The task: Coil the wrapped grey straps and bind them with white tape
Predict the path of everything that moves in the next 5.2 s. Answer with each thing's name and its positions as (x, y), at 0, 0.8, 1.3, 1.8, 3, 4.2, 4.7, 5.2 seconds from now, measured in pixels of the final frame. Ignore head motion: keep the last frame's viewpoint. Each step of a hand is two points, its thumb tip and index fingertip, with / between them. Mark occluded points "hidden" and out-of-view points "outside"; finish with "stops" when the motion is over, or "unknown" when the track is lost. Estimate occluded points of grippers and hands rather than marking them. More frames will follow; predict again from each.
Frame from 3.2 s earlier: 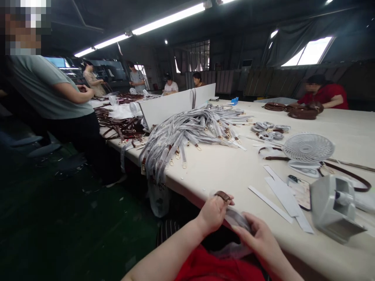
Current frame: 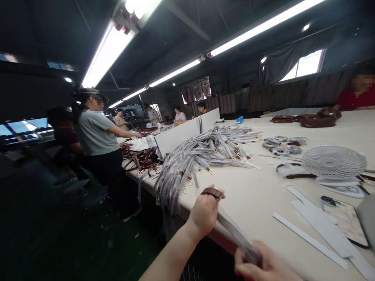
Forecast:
grey wrapped strap with gold clasps: (233, 231) (245, 233) (246, 229) (234, 227) (216, 204) (239, 242) (225, 241) (236, 234)
left hand: (220, 198)/(227, 195) (243, 224)/(246, 248) (240, 242)/(238, 235) (221, 204)/(231, 234) (195, 191)/(199, 207) (237, 225)/(238, 266) (221, 216)/(222, 251) (222, 208)/(239, 232)
right hand: (237, 266)/(240, 271) (241, 253)/(233, 235) (261, 233)/(258, 250) (228, 259)/(224, 261) (243, 242)/(240, 229) (257, 234)/(253, 233) (245, 239)/(247, 261) (246, 235)/(241, 238)

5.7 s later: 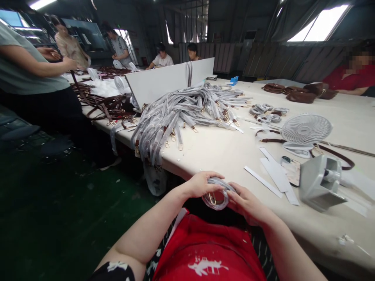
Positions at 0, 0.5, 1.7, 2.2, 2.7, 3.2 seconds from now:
grey wrapped strap with gold clasps: (216, 194) (222, 196) (221, 232) (224, 231) (221, 237) (223, 236)
white paper strip: (263, 181) (263, 181) (255, 173) (265, 165) (235, 215) (234, 224)
left hand: (225, 190)/(225, 180) (220, 185)/(219, 185) (229, 211)/(224, 221) (227, 215)/(225, 223) (225, 212)/(226, 223) (227, 214)/(228, 224)
right hand: (223, 193)/(219, 190) (225, 195)/(220, 196) (263, 182)/(261, 182) (268, 174)/(265, 176) (245, 213)/(244, 229) (241, 240)/(247, 250)

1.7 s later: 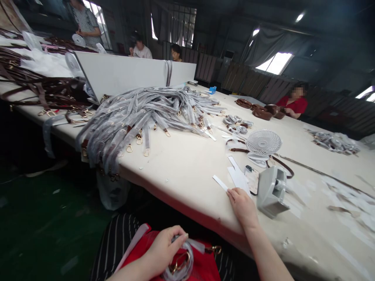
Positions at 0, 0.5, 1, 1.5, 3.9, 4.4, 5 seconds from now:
grey wrapped strap with gold clasps: (179, 262) (183, 259) (179, 267) (181, 266) (184, 265) (186, 274) (186, 275)
white paper strip: (221, 184) (230, 177) (195, 239) (194, 250) (190, 267) (190, 243) (192, 244)
left hand: (191, 234)/(185, 244) (188, 239)/(185, 248) (186, 234)/(188, 246) (189, 237)/(190, 247) (190, 238)/(190, 249) (191, 242)/(190, 259) (192, 246)/(186, 264)
right hand: (229, 193)/(227, 193) (233, 186)/(231, 187) (206, 236)/(205, 254) (200, 269)/outside unknown

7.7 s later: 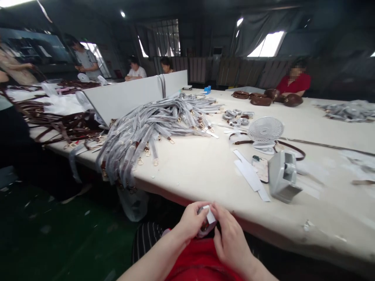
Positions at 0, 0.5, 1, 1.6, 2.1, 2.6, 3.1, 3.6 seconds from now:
grey wrapped strap with gold clasps: (206, 222) (202, 210) (205, 217) (204, 217) (199, 217) (210, 230) (212, 234) (213, 234)
white paper strip: (210, 215) (202, 216) (207, 216) (206, 215) (197, 211) (209, 223) (209, 229) (205, 232)
left hand: (211, 208)/(212, 205) (204, 209)/(203, 205) (209, 211)/(206, 204) (207, 211)/(205, 204) (206, 212)/(201, 204) (212, 234)/(216, 221) (207, 234)/(211, 227) (204, 224)/(206, 214)
right hand: (216, 230)/(210, 205) (296, 178)/(290, 183) (277, 199)/(275, 205) (211, 221)/(213, 233) (211, 226)/(209, 231) (217, 232)/(207, 211) (214, 241)/(206, 215) (210, 216)/(213, 233)

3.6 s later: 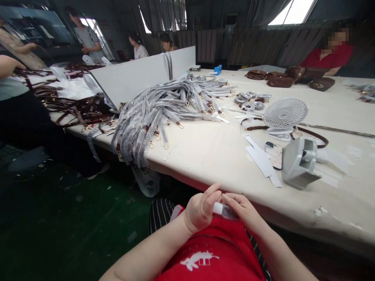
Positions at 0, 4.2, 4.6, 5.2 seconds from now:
grey wrapped strap with gold clasps: hidden (195, 180) (193, 190) (205, 192)
left hand: (217, 202)/(220, 193) (190, 168)/(200, 176) (188, 166)/(191, 166) (177, 177)/(196, 183)

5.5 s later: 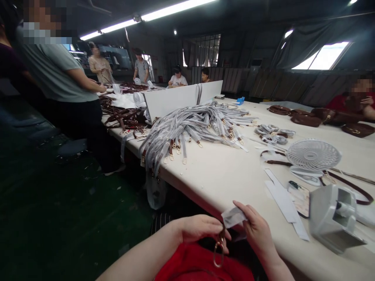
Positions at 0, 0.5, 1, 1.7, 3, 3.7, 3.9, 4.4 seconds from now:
grey wrapped strap with gold clasps: (231, 219) (231, 212) (227, 207) (231, 201) (203, 196) (214, 195) (221, 194) (229, 201)
left hand: (224, 225)/(233, 239) (209, 188)/(209, 199) (223, 187)/(227, 182) (223, 208)/(224, 205) (193, 172)/(193, 181) (194, 173)/(189, 194) (198, 172)/(195, 191) (202, 173)/(208, 191)
right hand: (245, 218)/(233, 203) (233, 217)/(225, 213) (223, 219)/(218, 216) (235, 200)/(238, 209) (213, 199)/(218, 205) (213, 206)/(210, 216) (219, 202)/(210, 208) (224, 202)/(213, 200)

